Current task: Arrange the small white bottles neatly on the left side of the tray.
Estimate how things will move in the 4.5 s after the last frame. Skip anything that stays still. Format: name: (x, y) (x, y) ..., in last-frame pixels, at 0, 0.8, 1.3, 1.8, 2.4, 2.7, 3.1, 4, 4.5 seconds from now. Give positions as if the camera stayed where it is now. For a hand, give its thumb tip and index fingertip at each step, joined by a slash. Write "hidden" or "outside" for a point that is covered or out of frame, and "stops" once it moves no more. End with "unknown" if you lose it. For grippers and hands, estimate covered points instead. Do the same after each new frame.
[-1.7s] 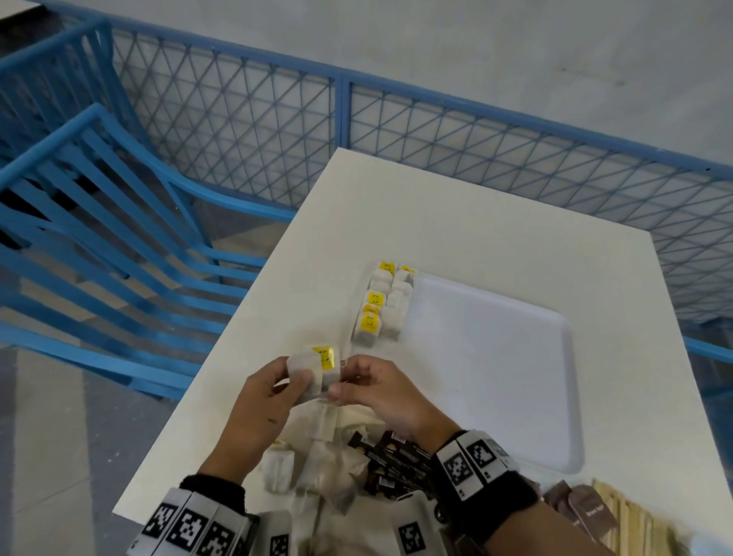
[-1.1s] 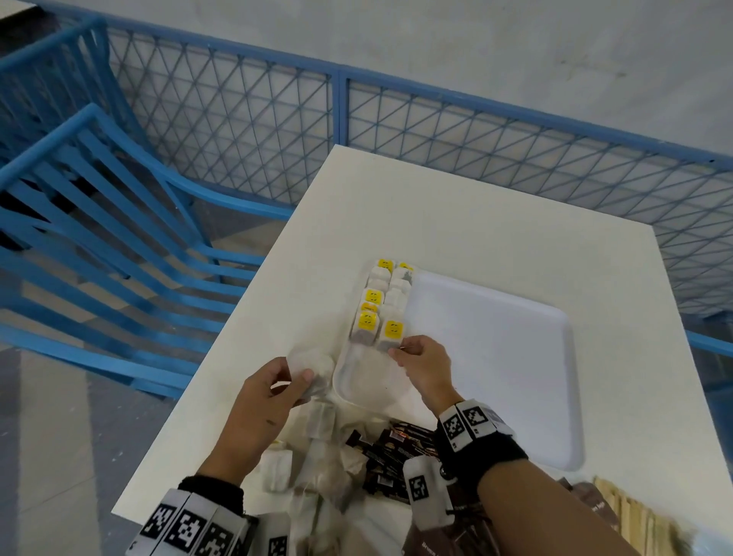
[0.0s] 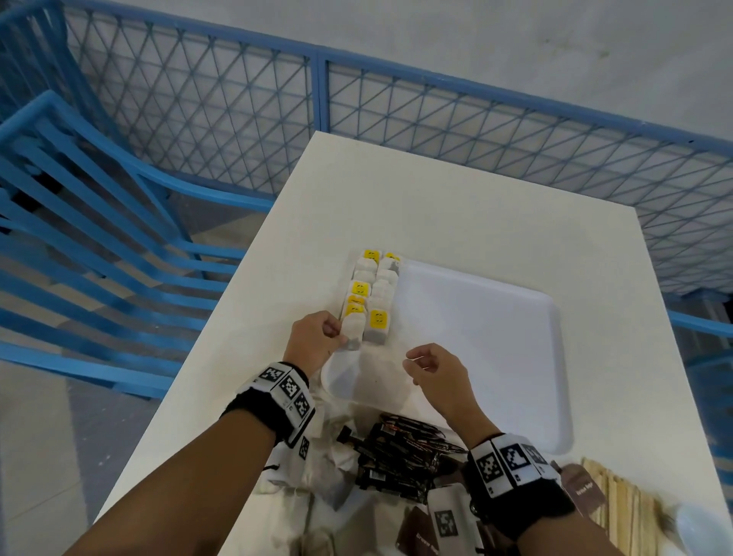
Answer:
bunch of white tea bags: hidden (261, 464) (250, 425) (253, 449) (194, 449) (220, 442) (236, 446) (307, 431) (313, 416)
left hand: (345, 340)/(339, 332) (281, 460)/(278, 423) (250, 409)/(250, 419) (265, 446)/(279, 413) (211, 442)/(218, 430) (234, 437)/(239, 425) (251, 443)/(257, 431) (296, 400)/(319, 401) (339, 429)/(335, 407)
right hand: (405, 359)/(406, 357) (303, 377)/(305, 362) (283, 387)/(292, 371) (268, 466)/(254, 455) outside/(300, 531) (301, 537)/(297, 529) (315, 508)/(285, 474) (323, 418)/(328, 414) (348, 384)/(348, 398)

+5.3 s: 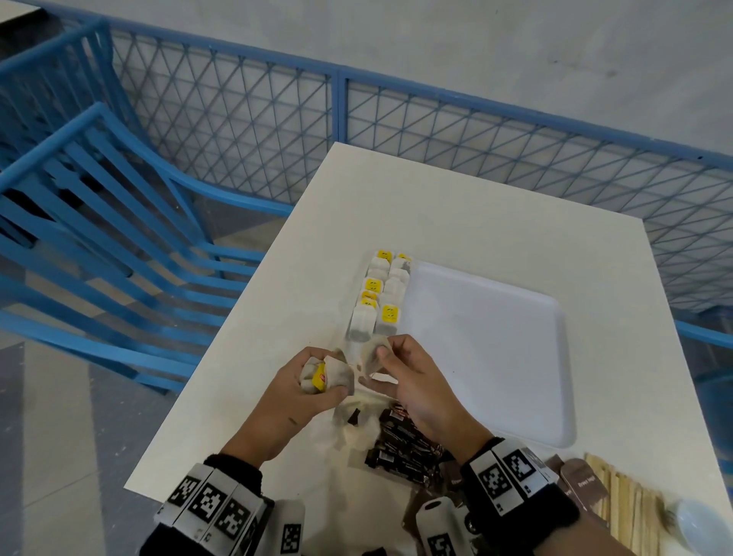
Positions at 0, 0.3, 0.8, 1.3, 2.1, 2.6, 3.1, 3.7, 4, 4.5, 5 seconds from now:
bunch of white tea bags: (325, 376) (333, 378) (330, 383) (327, 376) (327, 375) (323, 364) (323, 360) (302, 356) (306, 359) (308, 360) (304, 370)
white tea bag with yellow tag: (374, 358) (376, 359) (352, 363) (358, 374) (365, 369) (387, 326) stops
white tea bag with yellow tag: hidden hidden hidden hidden hidden hidden hidden (346, 341) (350, 343) (339, 350) (334, 369)
left hand: (346, 391)/(343, 366) (356, 391)/(355, 368) (348, 366)/(353, 367) (351, 377)/(352, 365) (349, 373)/(352, 372) (345, 363)/(342, 363) (337, 354)/(341, 352) (334, 348)/(328, 344) (334, 342)/(340, 349) (341, 352)/(335, 366) (331, 371)/(325, 374)
right hand: (379, 348)/(375, 353) (375, 356)/(382, 357) (362, 388)/(352, 384) (358, 374)/(363, 369) (368, 372)/(367, 370) (391, 329)/(405, 323) (385, 322)/(397, 321) (349, 362)/(361, 353) (357, 359)/(359, 351) (356, 370)/(355, 357) (343, 381)/(347, 374)

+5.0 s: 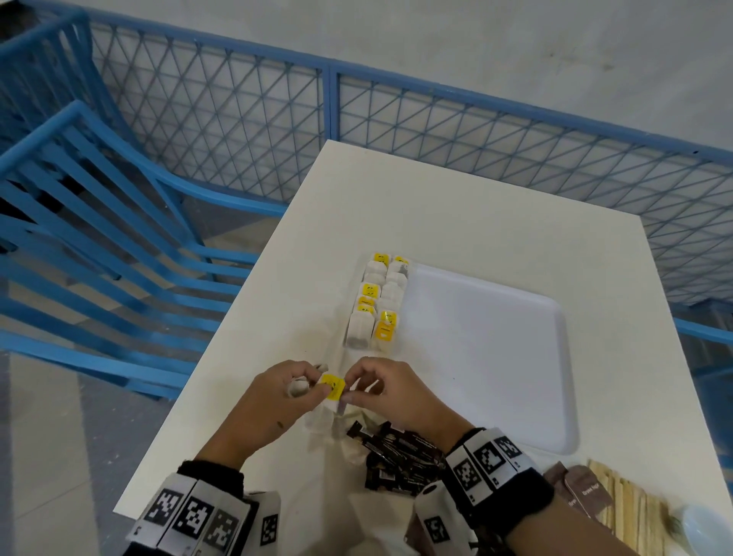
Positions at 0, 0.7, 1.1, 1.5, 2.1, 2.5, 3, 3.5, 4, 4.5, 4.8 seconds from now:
bunch of white tea bags: (300, 385) (283, 376) (294, 393) (300, 390) (294, 380) (300, 386) (304, 389) (335, 402) (313, 392) (308, 389) (303, 388)
white tea bag with yellow tag: (332, 387) (331, 392) (331, 394) (331, 366) (359, 339) stops
white tea bag: hidden hidden hidden hidden hidden hidden hidden hidden (339, 382) (382, 342) (376, 343)
left hand: (329, 386)/(323, 390) (297, 379)/(303, 380) (326, 396)/(322, 388) (333, 388)/(329, 385) (305, 390)/(316, 366) (309, 390)/(323, 371) (317, 392)/(330, 377) (367, 420)/(358, 394) (347, 385)/(345, 387) (333, 382)/(336, 385) (329, 378)/(333, 383)
right hand: (341, 395)/(345, 388) (347, 455)/(322, 422) (330, 390)/(328, 388) (332, 380)/(330, 368) (360, 356)/(368, 347) (355, 355)/(373, 341) (369, 399)/(386, 387) (352, 393)/(357, 377) (345, 406)/(345, 396) (384, 361)/(388, 357) (379, 358)/(386, 357)

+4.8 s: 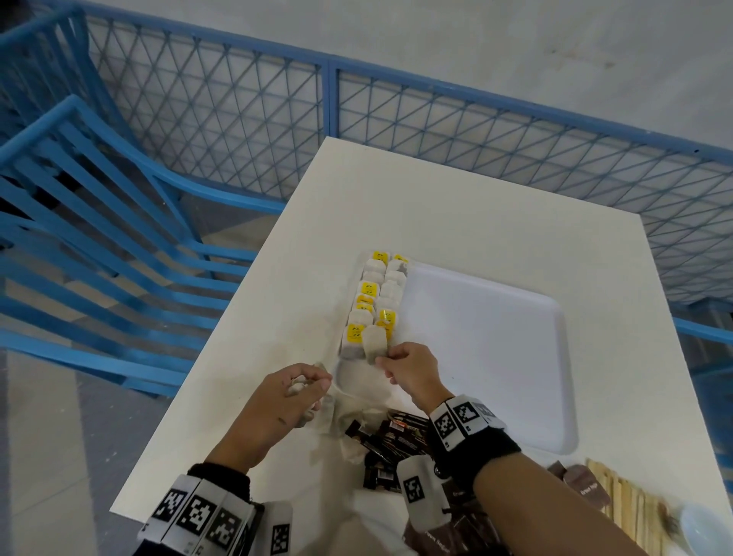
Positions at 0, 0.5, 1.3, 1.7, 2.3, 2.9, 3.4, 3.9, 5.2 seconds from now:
bunch of white tea bags: (301, 387) (307, 384) (318, 388) (313, 393) (287, 397) (317, 391) (317, 381) (327, 385) (316, 383)
white tea bag: hidden hidden (349, 375) (344, 378) (351, 351) stops
white tea bag: hidden hidden hidden hidden hidden hidden (348, 391) (369, 381) (352, 388)
left hand: (327, 378)/(331, 383) (331, 379)/(337, 376) (348, 369)/(343, 399) (340, 384)/(342, 389) (308, 385)/(311, 390) (321, 355)/(336, 361) (333, 366)/(344, 371) (368, 374)/(356, 382) (343, 371)/(345, 379)
right hand: (378, 357)/(384, 356) (355, 351)/(363, 357) (357, 394)/(352, 383) (351, 399)/(354, 393) (352, 367)/(372, 353) (308, 411)/(326, 384) (349, 392)/(362, 391) (357, 396)/(372, 369) (357, 402)/(357, 399)

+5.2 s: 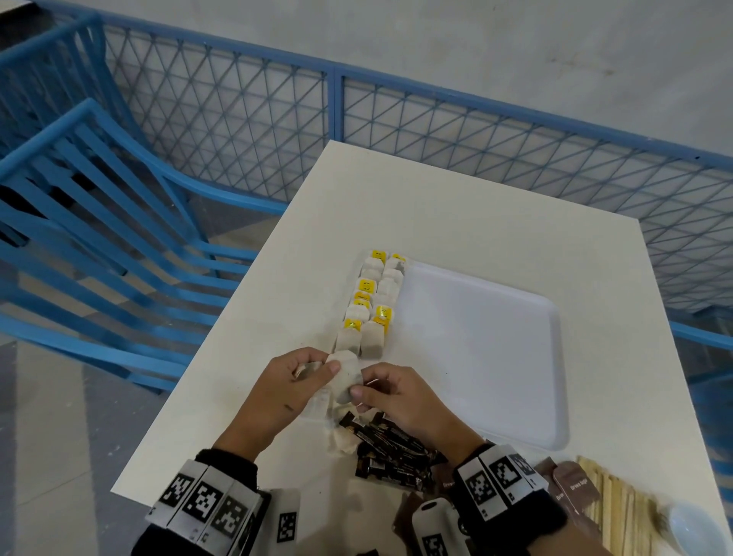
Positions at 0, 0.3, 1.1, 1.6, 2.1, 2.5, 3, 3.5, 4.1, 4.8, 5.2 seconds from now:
bunch of white tea bags: (310, 370) (295, 366) (303, 371) hidden hidden hidden hidden hidden hidden hidden hidden
white tea bag: (345, 375) (375, 353) hidden hidden (373, 337) stops
white tea bag: hidden hidden (320, 371) (351, 370) (354, 376) (347, 367) (376, 353) (372, 355) (372, 348) stops
white tea bag with yellow tag: hidden hidden (292, 372) (299, 366) (317, 369) (309, 360) (329, 367) (349, 360) stops
white tea bag: (316, 407) (316, 407) (316, 407) (316, 407) (316, 407) (316, 407) (316, 407) (316, 407) (316, 407) (306, 402) (327, 395)
white tea bag: hidden hidden hidden hidden hidden hidden hidden hidden (346, 401) (350, 405) (364, 380)
left hand: (336, 359)/(338, 367) (316, 360)/(317, 351) (325, 376)/(320, 345) (318, 360)/(324, 357) (348, 368)/(349, 362) (334, 351)/(336, 358) (334, 373)/(329, 349) (350, 366)/(340, 364) (322, 370)/(309, 365) (316, 403)/(305, 398) (349, 390)/(347, 406)
right hand: (350, 390)/(349, 387) (375, 373)/(378, 363) (348, 350)/(351, 350) (356, 376)/(355, 356) (351, 370)/(346, 379) (350, 380)/(350, 375) (374, 366)/(382, 358) (370, 372)/(385, 353) (360, 380)/(361, 379) (353, 401)/(351, 384) (368, 390)/(377, 387)

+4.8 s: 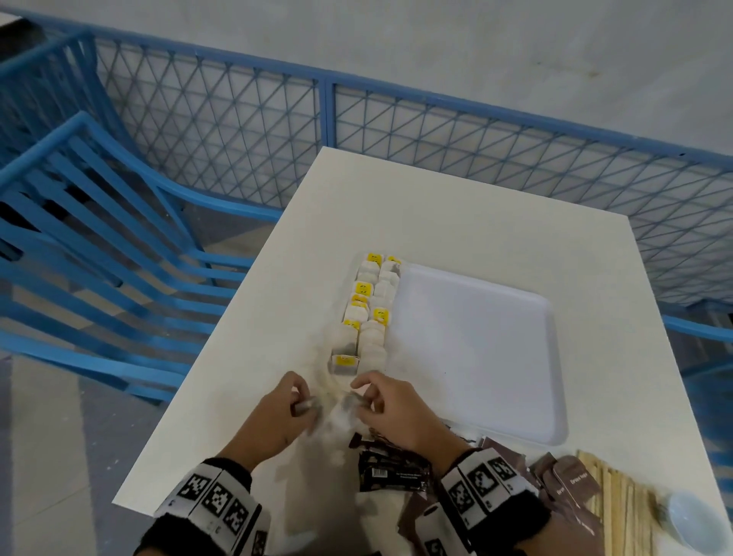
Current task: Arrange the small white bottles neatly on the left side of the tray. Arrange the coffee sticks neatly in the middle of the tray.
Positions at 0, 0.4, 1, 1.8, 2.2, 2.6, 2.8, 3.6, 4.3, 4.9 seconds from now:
white tea bag: (307, 406) (327, 397) (330, 384) (348, 368) stops
white tea bag: (350, 407) (364, 381) (368, 383) (380, 366) (374, 368) stops
dark coffee stick: hidden hidden hidden hidden hidden hidden hidden (374, 440) (328, 403) (318, 411)
bunch of dark coffee sticks: (391, 465) (391, 465) (391, 465) (391, 465) (391, 465) (391, 465) (391, 465) (406, 466) (393, 470) (400, 440)
left hand: (316, 407)/(306, 402) (349, 392)/(348, 408) (340, 397)/(354, 371) (350, 372)/(341, 375) (347, 368)/(339, 372) (343, 368)/(325, 373) (354, 395)/(343, 400) (384, 431)/(386, 433) (340, 404)/(347, 403) (336, 395)/(342, 397)
right hand: (353, 403)/(351, 386) (368, 392)/(377, 388) (372, 389)/(373, 385) (377, 379)/(390, 362) (371, 378)/(387, 352) (378, 375)/(394, 351) (409, 385)/(411, 386) (414, 424)/(415, 422) (388, 508)/(375, 422) (395, 451)/(380, 429)

